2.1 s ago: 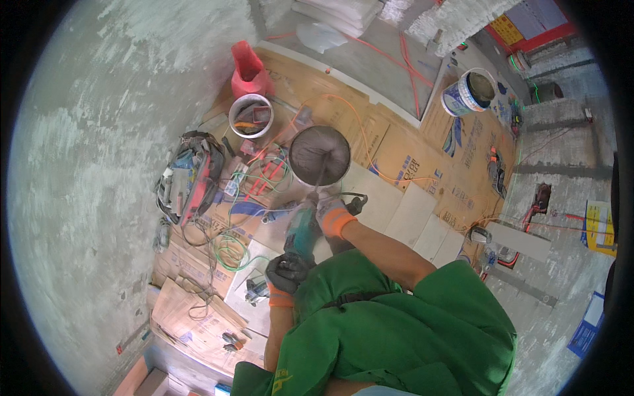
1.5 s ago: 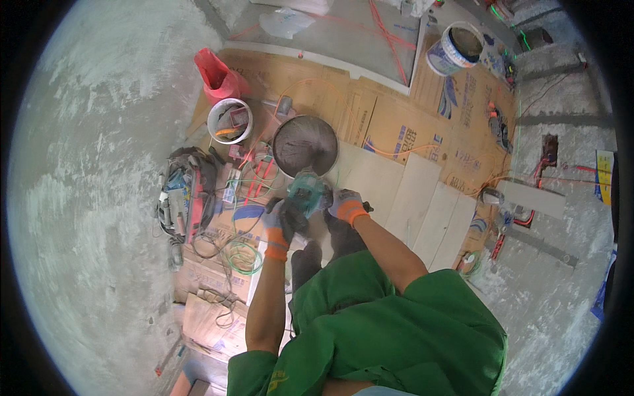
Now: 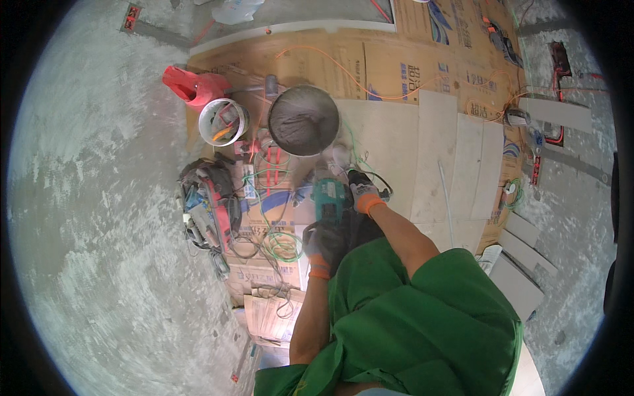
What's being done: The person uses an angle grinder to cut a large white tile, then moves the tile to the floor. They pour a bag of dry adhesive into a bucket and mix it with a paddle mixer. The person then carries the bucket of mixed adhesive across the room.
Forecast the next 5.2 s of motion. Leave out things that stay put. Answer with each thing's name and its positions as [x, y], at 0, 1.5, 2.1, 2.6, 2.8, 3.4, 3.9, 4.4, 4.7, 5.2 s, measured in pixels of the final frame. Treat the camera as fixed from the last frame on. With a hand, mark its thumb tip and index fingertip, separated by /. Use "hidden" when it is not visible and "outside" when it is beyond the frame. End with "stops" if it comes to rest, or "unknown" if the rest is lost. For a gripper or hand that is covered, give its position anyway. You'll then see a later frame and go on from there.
teal electric paddle mixer: [328, 193] [330, 210] [331, 218] [328, 222] [326, 223] [346, 229] [359, 228] [357, 224] [348, 219] [351, 212]
left hand: [322, 232]/[327, 230] [329, 257]/[329, 251] [329, 266]/[328, 262] [332, 275]/[330, 270] [334, 277]/[331, 271] [361, 281]/[353, 272] [379, 275]/[373, 268] [370, 267]/[365, 259] [361, 260]/[355, 252] [358, 257]/[355, 248]
right hand: [357, 204]/[356, 190] [361, 222]/[355, 203] [360, 230]/[357, 212] [353, 237]/[348, 215] [351, 237]/[347, 215] [370, 242]/[364, 218] [333, 200]/[340, 204] [340, 206]/[340, 203] [332, 198]/[335, 199] [334, 193]/[336, 194]

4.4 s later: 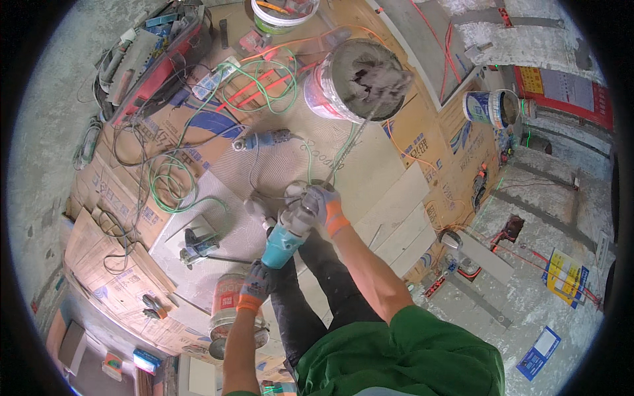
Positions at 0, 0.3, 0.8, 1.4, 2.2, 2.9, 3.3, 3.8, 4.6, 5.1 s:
teal electric paddle mixer: [293, 224] [284, 211] [291, 205] [302, 214] [100, 340] [39, 232] [31, 206] [22, 198] [27, 201] [27, 201]
left hand: [272, 283]/[271, 271] [261, 268]/[262, 254] [259, 262]/[262, 249] [274, 271]/[274, 258] outside [35, 238]/[39, 240] [24, 216]/[25, 215] [21, 205]/[20, 202] [244, 305]/[247, 303] [304, 325]/[308, 322]
right hand: [312, 188]/[312, 185] [305, 173]/[306, 176] [308, 170]/[308, 173] [325, 164]/[323, 167] [137, 202]/[131, 191] [336, 232]/[338, 237] [324, 230]/[327, 236] [346, 249]/[351, 254] [358, 158]/[360, 159] [409, 157]/[413, 160]

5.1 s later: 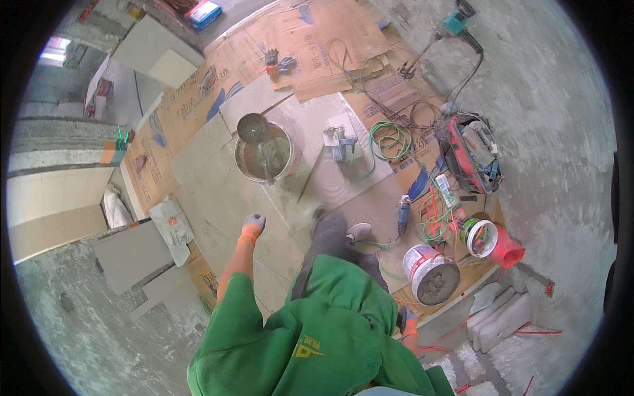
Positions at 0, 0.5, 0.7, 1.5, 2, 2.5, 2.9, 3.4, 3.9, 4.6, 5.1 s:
long-handled metal ladle: [256, 136] [256, 135] [256, 135] [249, 171] [286, 246] [279, 281] [289, 332] [309, 340] [314, 339] [323, 343] [323, 368]
left hand: [263, 217]/[260, 221] [273, 176]/[265, 173] [272, 173]/[268, 172] [257, 223]/[252, 221] [279, 279]/[275, 281] [270, 312]/[266, 313] [280, 369]/[275, 369] [303, 375]/[299, 377] [311, 366]/[308, 363] [323, 371]/[321, 374] [340, 385]/[338, 387]
right hand: [403, 306]/[399, 309] [379, 352]/[378, 352] [371, 360]/[371, 361] [388, 330]/[386, 332] [382, 333]/[379, 334] [415, 316]/[414, 318] [421, 256]/[422, 254] [432, 264]/[436, 257] [426, 295]/[428, 294] [432, 293]/[433, 296] [439, 281]/[445, 282]

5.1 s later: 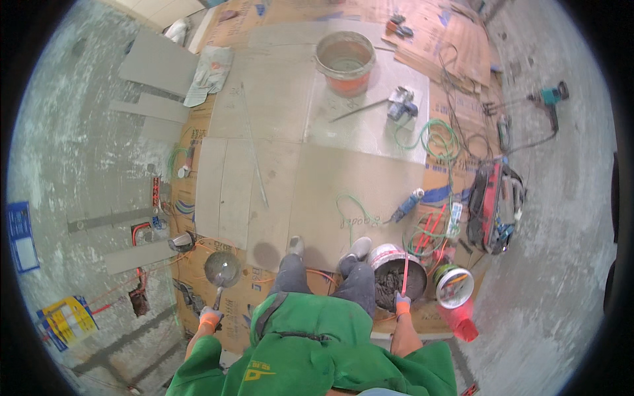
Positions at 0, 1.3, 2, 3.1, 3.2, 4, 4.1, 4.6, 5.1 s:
white bucket of mixed adhesive: [397, 278] [287, 152] [259, 66] outside outside outside outside outside outside
long-handled metal ladle: [222, 274] [137, 246] [171, 190] [176, 39] [180, 36] outside outside outside outside
left hand: [221, 315]/[217, 317] [145, 287]/[143, 290] [156, 190]/[157, 195] [176, 39]/[175, 42] [180, 34]/[179, 38] outside outside outside outside
right hand: [395, 291]/[397, 298] [283, 159]/[292, 158] [248, 66]/[256, 67] outside outside outside outside outside outside

